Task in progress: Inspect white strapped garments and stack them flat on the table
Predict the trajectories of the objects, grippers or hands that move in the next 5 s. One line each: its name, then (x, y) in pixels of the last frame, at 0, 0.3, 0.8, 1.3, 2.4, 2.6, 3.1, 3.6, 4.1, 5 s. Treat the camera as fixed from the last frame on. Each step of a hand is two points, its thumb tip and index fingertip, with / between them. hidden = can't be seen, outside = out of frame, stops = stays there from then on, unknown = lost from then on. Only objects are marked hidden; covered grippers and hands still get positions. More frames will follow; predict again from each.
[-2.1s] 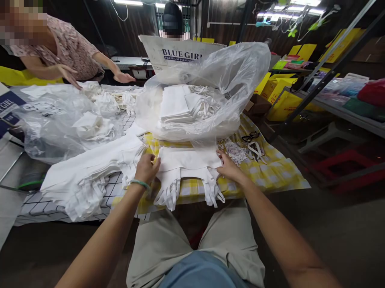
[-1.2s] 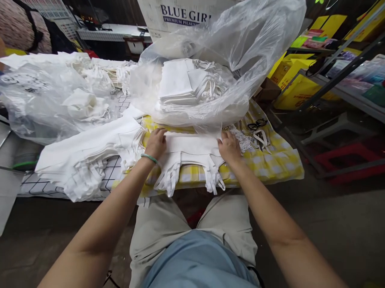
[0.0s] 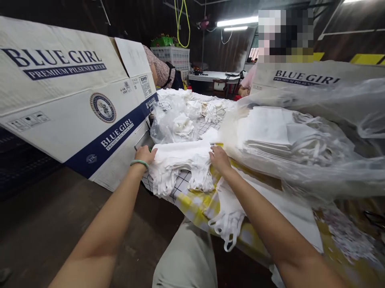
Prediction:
white strapped garment: (182, 154) (180, 153) (178, 152) (178, 151) (235, 161) (308, 242) (299, 255) (264, 200) (264, 204) (262, 206)
left hand: (156, 150)/(151, 150) (158, 149)/(154, 147) (156, 149)/(154, 146) (162, 144)/(157, 143) (167, 115)/(168, 110) (207, 148)/(206, 135) (247, 190)/(240, 182) (231, 171)/(230, 171) (242, 184)/(239, 170) (158, 147)/(157, 147)
right hand: (211, 152)/(210, 149) (205, 143)/(205, 143) (204, 143)/(203, 143) (203, 140)/(204, 139) (339, 139)/(321, 123) outside outside/(381, 256) (311, 207)/(307, 204) (289, 210)/(291, 199) (203, 145)/(203, 145)

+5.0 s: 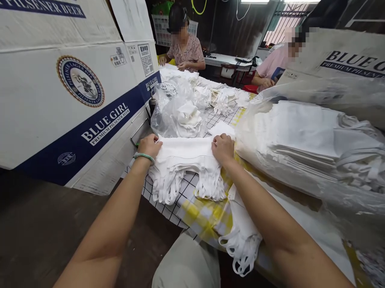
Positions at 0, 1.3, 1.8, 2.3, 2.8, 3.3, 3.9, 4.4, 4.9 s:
white strapped garment: (185, 151) hidden (301, 252) (275, 212) (278, 221) (291, 227) stops
white strapped garment: hidden hidden (186, 157) (186, 157) (186, 157) (185, 151) (184, 152) (185, 152) (187, 149)
left hand: (160, 142)/(158, 142) (265, 180)/(268, 169) (267, 203)/(254, 198) unknown

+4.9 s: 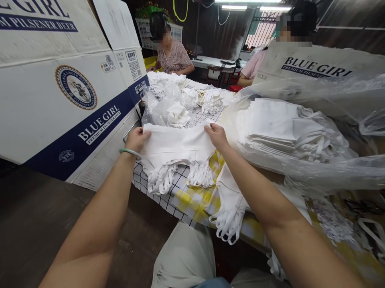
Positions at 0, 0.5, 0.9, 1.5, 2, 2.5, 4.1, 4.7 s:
white strapped garment: (177, 144) (213, 142) outside (269, 209) (257, 192) (256, 193) (261, 196) (261, 196)
white strapped garment: hidden hidden hidden (171, 149) (171, 149) (171, 149) (177, 144) (253, 177)
right hand: (205, 125)/(205, 127) (308, 126)/(285, 117) unknown

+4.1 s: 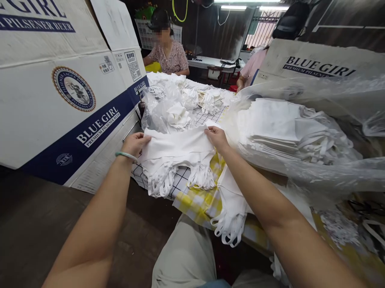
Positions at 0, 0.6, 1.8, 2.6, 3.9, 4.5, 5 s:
white strapped garment: (177, 146) (258, 182) (261, 199) (260, 197) hidden hidden hidden
stack of white strapped garments: (262, 201) (262, 201) (262, 201) (262, 201) (259, 202) (292, 195) outside
left hand: (154, 137)/(149, 138) (184, 140)/(184, 128) (231, 170)/(231, 167) (237, 175)/(230, 167) (243, 175)/(238, 169) (263, 171)/(257, 173) (296, 64)/(279, 92)
right hand: (205, 130)/(205, 130) outside/(369, 149) (311, 213)/(311, 206) (307, 206)/(308, 198) unknown

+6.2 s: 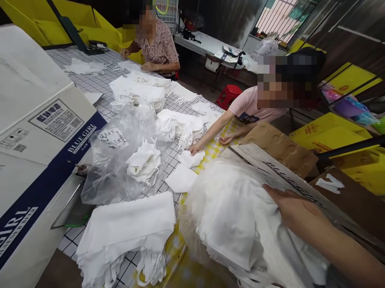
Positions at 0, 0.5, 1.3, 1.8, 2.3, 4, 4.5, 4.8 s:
stack of white strapped garments: (247, 228) (245, 223) (248, 226) (239, 220) (235, 220) (246, 214) stops
large clear plastic bag: (253, 240) (253, 240) (253, 240) (253, 240) (253, 240) (233, 223) (243, 220) (257, 220)
right hand: (289, 207)/(264, 189) (269, 187)/(261, 188) (259, 177)/(253, 168) (241, 171)/(238, 168) (231, 168)/(235, 165) (337, 277)/(317, 262) unknown

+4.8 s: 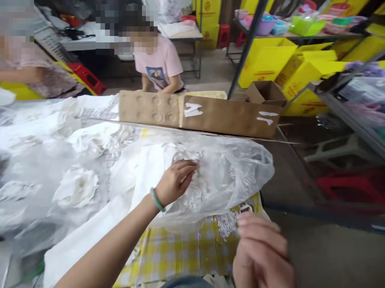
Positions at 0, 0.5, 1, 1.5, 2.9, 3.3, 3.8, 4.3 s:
white strapped garment: (84, 236) (84, 236) (92, 237) (87, 240) outside (174, 242) (178, 228) (182, 237)
left hand: (193, 172)/(200, 167) (39, 278)/(40, 274) (61, 253)/(64, 257) (56, 262)/(47, 262) outside (142, 242)/(141, 238) (132, 233)/(134, 223) (56, 258)/(48, 258)

